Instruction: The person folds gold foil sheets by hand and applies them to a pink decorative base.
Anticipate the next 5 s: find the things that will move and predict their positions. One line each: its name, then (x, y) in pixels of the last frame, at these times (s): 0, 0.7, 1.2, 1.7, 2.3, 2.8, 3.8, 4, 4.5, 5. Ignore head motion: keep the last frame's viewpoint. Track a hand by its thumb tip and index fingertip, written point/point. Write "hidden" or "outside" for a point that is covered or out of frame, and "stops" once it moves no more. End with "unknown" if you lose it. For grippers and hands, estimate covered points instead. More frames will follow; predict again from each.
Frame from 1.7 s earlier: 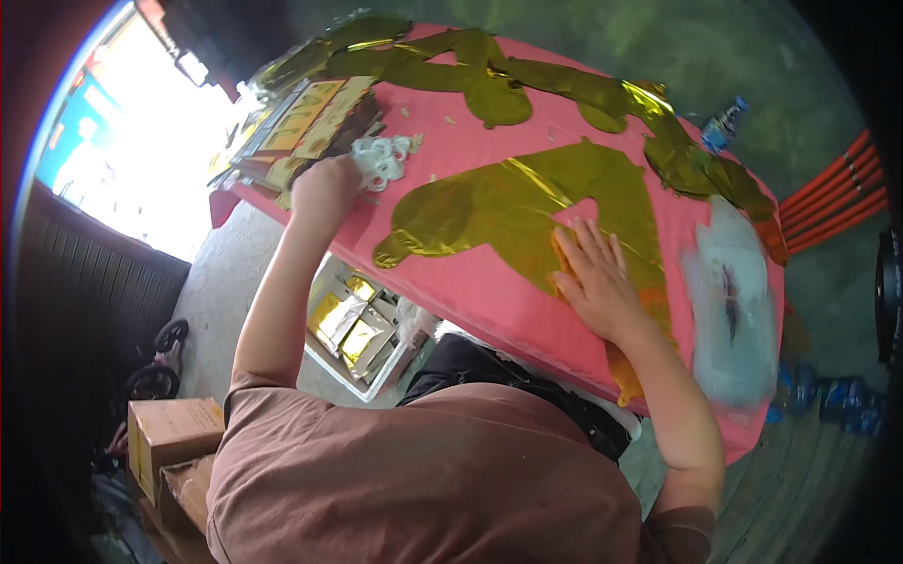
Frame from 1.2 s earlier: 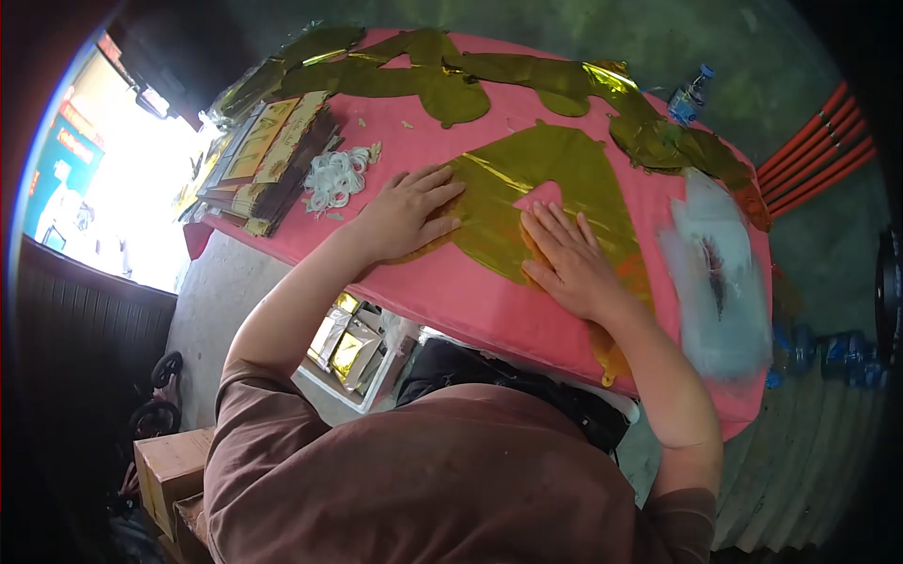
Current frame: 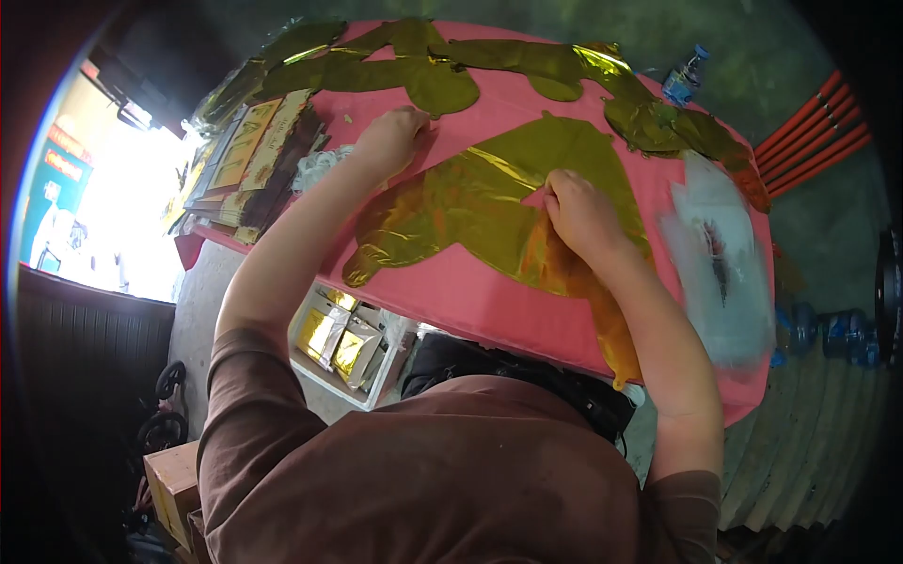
gold foil letter A balloon: (505, 211) (574, 263) (586, 198) (561, 205) (421, 223) stops
gold foil letter balloon with valve tab: (529, 59) (529, 59) (529, 59) (529, 59) (538, 60) (546, 58) (616, 41) (644, 24) (614, 159) (538, 225)
left hand: (423, 137)/(426, 128) (579, 214)/(576, 217) (620, 281)/(635, 255) (535, 167)/(537, 130) (481, 66)/(479, 68) (490, 61)/(484, 56) outside outside (574, 188)/(574, 179) (545, 224)/(541, 206)
right hand: (545, 197)/(556, 191) (615, 230)/(610, 218) (715, 371)/(715, 372) (720, 433)/(729, 425) (601, 275)/(611, 246) (598, 270)/(604, 242) (600, 269)/(605, 244) (600, 268)/(606, 243) (624, 242)/(624, 231) (614, 202)/(618, 191)

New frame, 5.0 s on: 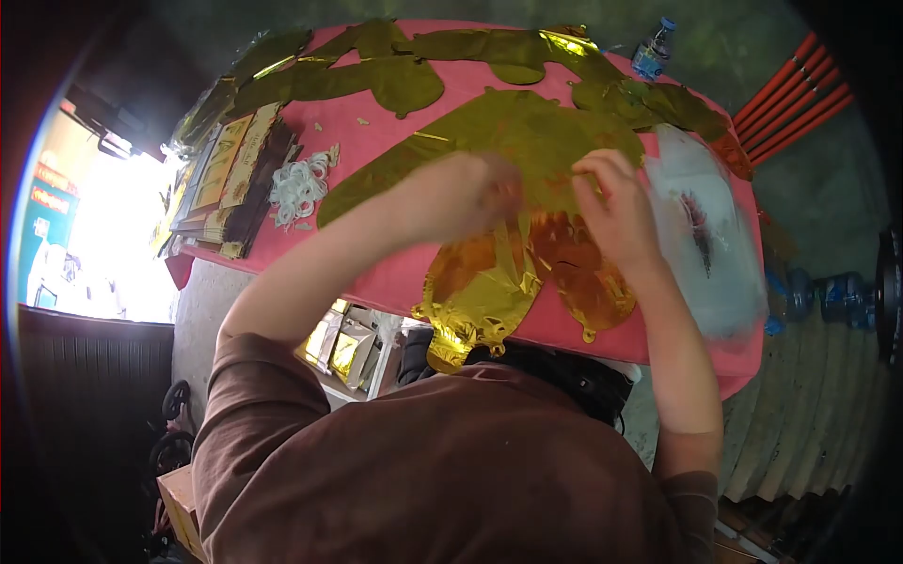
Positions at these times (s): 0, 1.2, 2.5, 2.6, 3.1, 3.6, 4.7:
gold foil letter balloon with valve tab: (508, 211) (471, 220) (459, 214) (459, 212) (456, 212) (459, 209) (490, 179)
left hand: (510, 210)/(506, 193) (446, 165)/(456, 137) (437, 167)/(441, 140) (438, 168)/(442, 140) (434, 167)/(440, 135) (480, 152)/(489, 138) (487, 147)/(493, 127)

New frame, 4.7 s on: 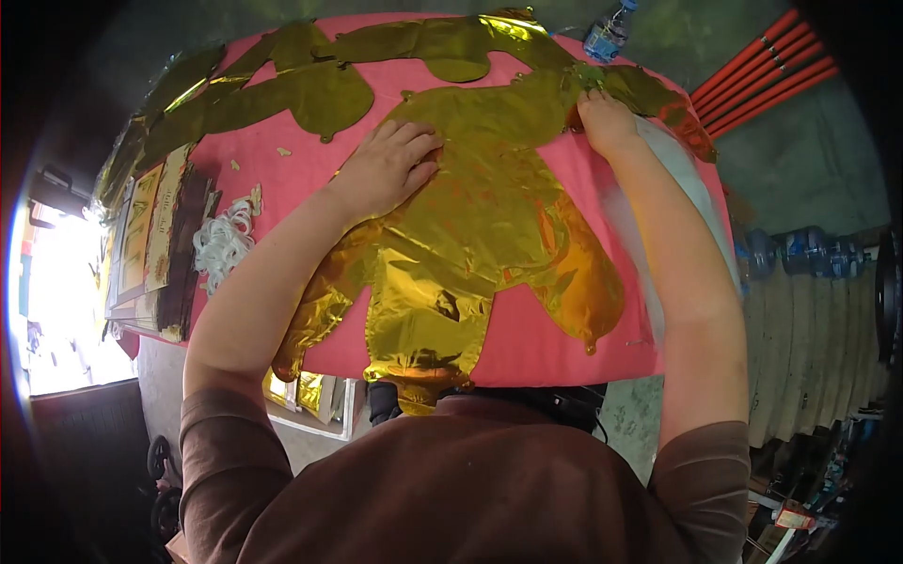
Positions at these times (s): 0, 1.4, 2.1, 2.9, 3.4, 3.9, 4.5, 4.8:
gold foil L-shaped balloon: (618, 87) (570, 96) (555, 96) (546, 101) (543, 96) (558, 97) (575, 90) (649, 65)
right hand: (589, 115)/(588, 105) (551, 101)/(560, 106) (542, 108)/(549, 108) (538, 91)/(553, 84) (540, 78)/(544, 78) (561, 117)/(568, 115) (593, 87)/(599, 88) (675, 62)/(671, 65)

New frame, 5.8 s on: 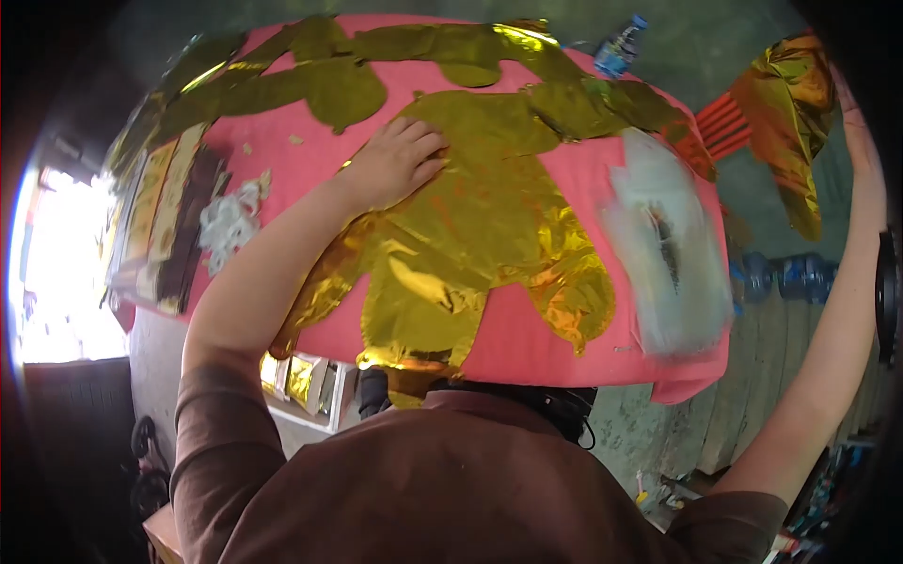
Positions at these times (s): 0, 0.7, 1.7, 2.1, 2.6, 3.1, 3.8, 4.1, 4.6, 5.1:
gold foil L-shaped balloon: (787, 113) (563, 16) (449, 219) (448, 211) (441, 197) (437, 187) (434, 189) (430, 203) (428, 211) (432, 204)
left hand: (436, 166)/(442, 145) (440, 168)/(444, 144) (431, 166)/(442, 140) (409, 164)/(429, 136) (399, 157)/(413, 130) (396, 173)/(408, 141) stops

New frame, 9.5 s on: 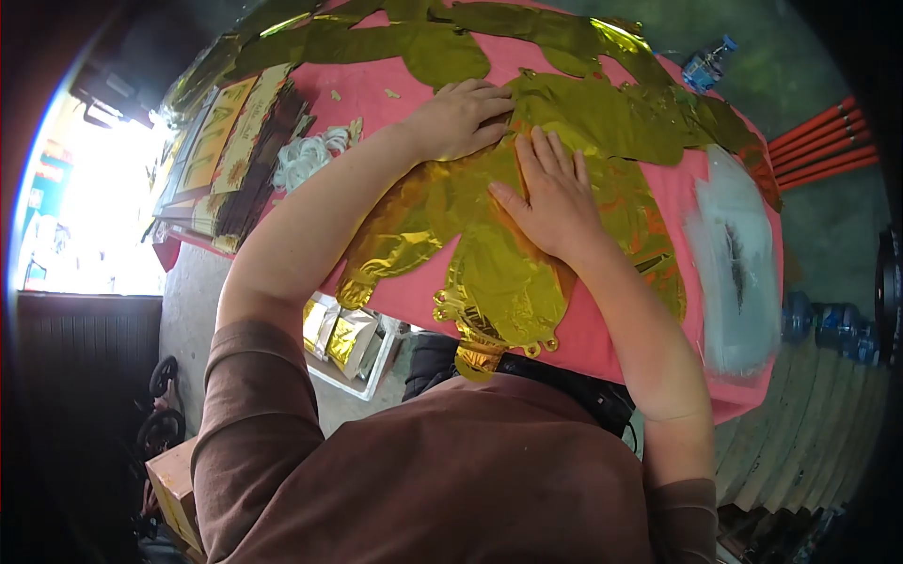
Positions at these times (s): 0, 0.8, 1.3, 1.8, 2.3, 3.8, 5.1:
gold foil letter A balloon: (628, 226) (628, 226) (628, 226) (628, 226) (606, 231) (535, 218) (503, 218)
gold foil L-shaped balloon: (522, 172) (527, 167) (543, 175) (548, 187) (548, 187) (545, 173) (507, 297)
left hand: (501, 130)/(512, 101) (520, 121)/(531, 100) (579, 129)/(586, 114) (586, 137)/(598, 119) (586, 137)/(601, 121) (583, 138)/(594, 121) (564, 125)/(576, 121)
right hand: (497, 186)/(528, 134) (496, 186)/(527, 133) (500, 191)/(533, 135) (642, 232)/(652, 217) (648, 191)/(654, 194) (613, 140)/(616, 128) (568, 182)/(598, 141)

